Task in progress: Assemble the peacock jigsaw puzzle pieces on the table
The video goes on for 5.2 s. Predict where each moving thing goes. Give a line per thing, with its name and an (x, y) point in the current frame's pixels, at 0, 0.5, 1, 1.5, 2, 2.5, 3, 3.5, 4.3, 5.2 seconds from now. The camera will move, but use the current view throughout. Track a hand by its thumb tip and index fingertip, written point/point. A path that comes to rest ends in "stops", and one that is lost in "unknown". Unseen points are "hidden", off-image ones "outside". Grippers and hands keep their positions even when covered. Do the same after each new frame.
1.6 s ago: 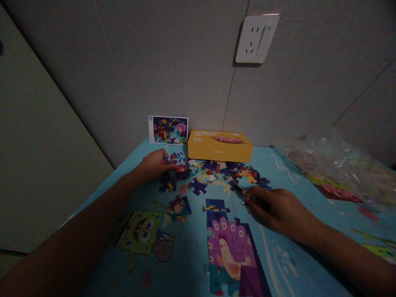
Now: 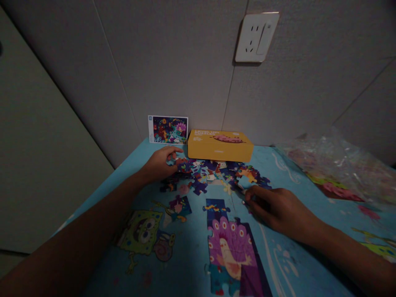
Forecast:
pink-red and blue puzzle piece: hidden (168, 170) (171, 161) stops
teal and white puzzle piece: hidden hidden hidden hidden (253, 206) (253, 206) (253, 206) (253, 206) (252, 204) (246, 201)
left hand: (183, 162)/(182, 154) (175, 182)/(165, 169) (171, 162)/(168, 157) (182, 169)/(174, 168) (204, 228)/(205, 203) (204, 208)/(204, 200) (203, 181)/(198, 176) (205, 192)/(204, 180) (201, 188)/(203, 184) (199, 188)/(203, 187)
right hand: (250, 203)/(248, 205) (249, 203)/(247, 205) (249, 203)/(247, 204) (250, 202)/(247, 205) (254, 195)/(249, 196) (257, 189)/(254, 182) (253, 183)/(257, 183) (266, 179)/(269, 184) (253, 213)/(255, 201) (252, 208)/(251, 196)

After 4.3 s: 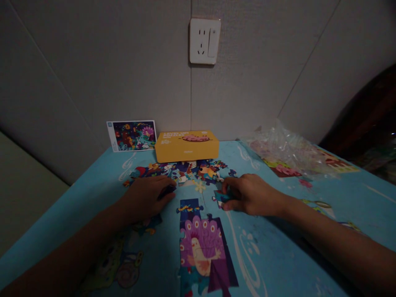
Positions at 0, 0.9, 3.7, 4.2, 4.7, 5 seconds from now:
right hand: (223, 207)/(224, 195) (221, 203)/(221, 191) (218, 201)/(218, 190) (223, 184)/(221, 178) (226, 170)/(223, 166) (216, 181)/(212, 178)

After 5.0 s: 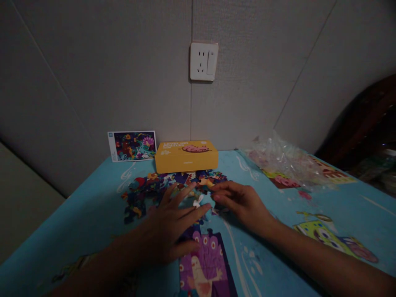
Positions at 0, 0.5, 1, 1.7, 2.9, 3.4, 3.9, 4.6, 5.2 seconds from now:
purple puzzle piece: hidden (216, 182) (210, 192) hidden hidden hidden hidden hidden hidden
orange puzzle piece: hidden hidden hidden hidden hidden hidden (199, 190) (205, 202) hidden
left hand: (191, 238)/(208, 203) (172, 194)/(167, 181) (183, 234)/(200, 195) (177, 202)/(174, 188) (175, 202)/(173, 185) (181, 227)/(200, 194) (176, 194)/(166, 175) (186, 228)/(199, 199) (160, 180)/(156, 173)
right hand: (216, 194)/(211, 190) (223, 189)/(219, 179) (218, 203)/(219, 183) (217, 189)/(215, 183) (221, 190)/(222, 172) (206, 218)/(206, 191) (205, 209)/(203, 195) (210, 200)/(208, 199) (216, 201)/(211, 190)

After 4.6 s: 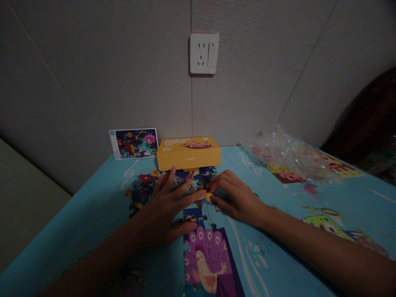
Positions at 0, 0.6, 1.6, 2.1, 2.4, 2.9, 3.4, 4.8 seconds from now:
dark blue corner puzzle piece: hidden hidden (206, 182) (207, 186) (206, 192) (210, 202) (211, 216) (207, 217)
left hand: (190, 223)/(202, 194) (163, 177)/(159, 170) (171, 188)/(173, 179) (195, 243)/(201, 210) (197, 267)/(203, 221) (192, 242)/(193, 245) (190, 239)/(194, 247) (189, 240)/(190, 249)
right hand: (213, 195)/(211, 194) (220, 196)/(214, 185) (214, 197)/(209, 191) (214, 194)/(214, 190) (211, 203)/(217, 206) (213, 208)/(205, 199) (213, 223)/(209, 215) (216, 228)/(212, 224)

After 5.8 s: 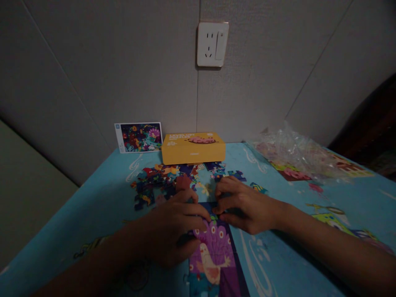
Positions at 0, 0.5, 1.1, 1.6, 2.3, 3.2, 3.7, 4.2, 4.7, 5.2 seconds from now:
reddish-brown puzzle piece: (183, 182) (183, 182) (183, 182) (183, 182) (183, 182) (183, 182) (183, 182) (183, 182) (184, 175) (206, 189)
teal and yellow puzzle piece: (259, 189) (259, 189) (259, 189) (259, 189) (259, 189) (245, 190) (233, 184) (234, 180) hidden hidden
left hand: (198, 240)/(206, 240) (202, 234)/(213, 226) (200, 233)/(212, 227) (200, 237)/(213, 226) outside/(217, 229) (212, 274)/(216, 215) (201, 222)/(203, 193) (199, 228)/(204, 206) (184, 184)/(181, 175) (196, 198)/(203, 185)
right hand: (221, 218)/(217, 218) (224, 225)/(223, 229) (215, 216)/(218, 221) (223, 223)/(223, 230) (222, 225)/(228, 232) (247, 198)/(251, 186) (233, 194)/(234, 178) (235, 178)/(234, 179) (227, 186)/(225, 185) (222, 200)/(210, 190)

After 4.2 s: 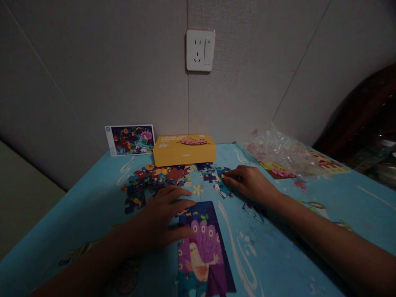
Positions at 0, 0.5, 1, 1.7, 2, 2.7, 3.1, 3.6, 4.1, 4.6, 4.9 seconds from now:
reddish-brown puzzle piece: (175, 175) (176, 175) (195, 188) (214, 179) (211, 178) hidden hidden hidden hidden hidden hidden
purple and orange puzzle piece: hidden hidden hidden (180, 176) (180, 176) (209, 178) (215, 175) hidden hidden hidden hidden
dark purple and red puzzle piece: hidden hidden hidden hidden hidden (177, 180) (176, 178) (209, 174) (213, 174) hidden hidden
left hand: (189, 227)/(194, 205) (176, 184)/(173, 176) (186, 197)/(192, 185) (172, 184)/(174, 169) (174, 184)/(175, 169) (180, 188)/(180, 167) (175, 185)/(174, 169) (177, 187)/(176, 167) (164, 183)/(164, 174) (172, 186)/(175, 181) (175, 186)/(178, 182)
right hand: (225, 178)/(225, 178) (217, 185)/(216, 185) (210, 199)/(199, 190) (226, 180)/(220, 181) (220, 183)/(212, 180) (219, 178)/(213, 183) (220, 180)/(213, 177) (216, 185)/(206, 174) (217, 181)/(214, 176) (212, 191)/(205, 186) (208, 200)/(200, 194)

